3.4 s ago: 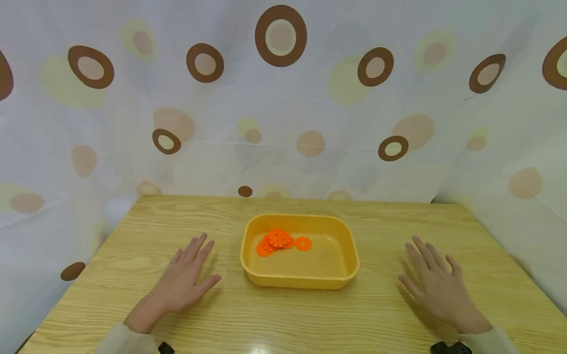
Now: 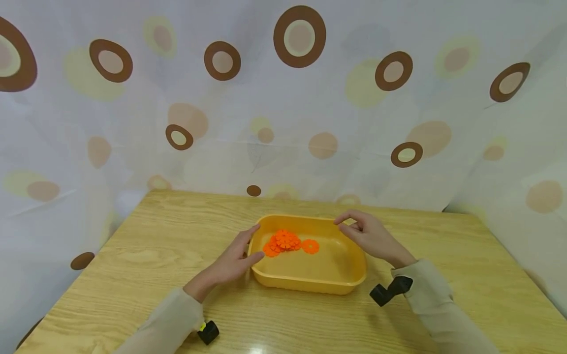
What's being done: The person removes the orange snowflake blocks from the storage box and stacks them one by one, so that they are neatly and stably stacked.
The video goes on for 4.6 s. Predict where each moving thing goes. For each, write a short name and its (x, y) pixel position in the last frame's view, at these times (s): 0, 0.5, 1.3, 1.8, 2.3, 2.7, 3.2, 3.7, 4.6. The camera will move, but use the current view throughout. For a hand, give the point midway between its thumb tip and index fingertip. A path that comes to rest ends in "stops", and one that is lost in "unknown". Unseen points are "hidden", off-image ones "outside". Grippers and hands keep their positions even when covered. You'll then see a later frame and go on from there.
right hand: (340, 225) (330, 216) (317, 228) (316, 238) (315, 242) (316, 245) (318, 248) stops

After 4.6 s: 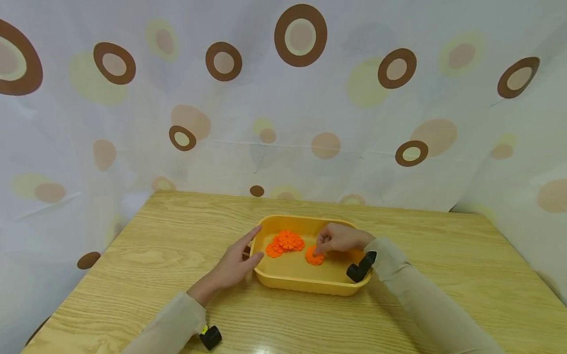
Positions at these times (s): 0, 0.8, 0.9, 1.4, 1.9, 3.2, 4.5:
orange snowflake block: (314, 256) (310, 257) (310, 257) (309, 257) (310, 258) (312, 254) (344, 224)
right hand: (324, 251) (326, 250) (324, 250) (317, 251) (318, 253) (327, 246) (359, 227)

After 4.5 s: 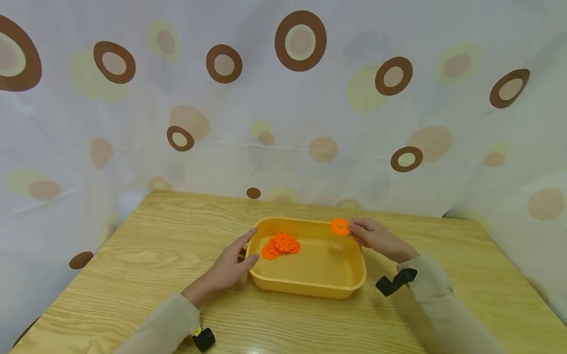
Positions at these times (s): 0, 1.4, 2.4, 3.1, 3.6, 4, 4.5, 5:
orange snowflake block: (340, 227) (375, 241) (383, 262) stops
right hand: (354, 230) (387, 245) (395, 262) (402, 259) (396, 258) (398, 258) (388, 245) (378, 237)

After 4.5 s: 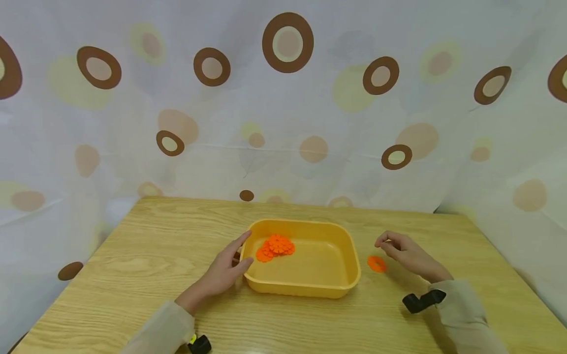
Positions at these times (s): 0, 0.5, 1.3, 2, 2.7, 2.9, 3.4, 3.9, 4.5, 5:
right hand: (380, 243) (370, 235) (345, 228) (324, 222) (301, 226) (298, 232) (290, 238) (282, 241) stops

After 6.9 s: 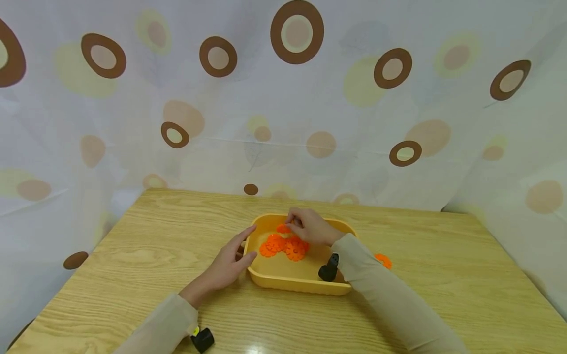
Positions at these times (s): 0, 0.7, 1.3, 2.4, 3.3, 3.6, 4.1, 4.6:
orange snowflake block: (283, 229) (289, 221) (307, 218) (338, 226) (374, 236) (382, 250) (383, 258) (382, 261)
right hand: (293, 225) (298, 216) (315, 214) (348, 221) (381, 231) (388, 242) (389, 249) (386, 250)

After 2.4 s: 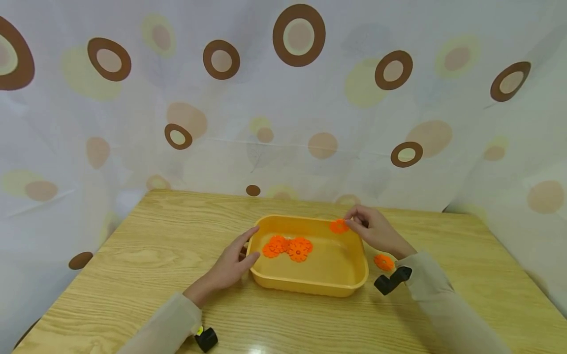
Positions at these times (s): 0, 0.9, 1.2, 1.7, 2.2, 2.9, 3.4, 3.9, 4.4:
orange snowflake block: (339, 226) (376, 236) (384, 250) (385, 259) stops
right hand: (349, 221) (383, 231) (390, 243) (390, 250) (388, 250) (387, 255) (386, 249) (383, 234) (363, 218)

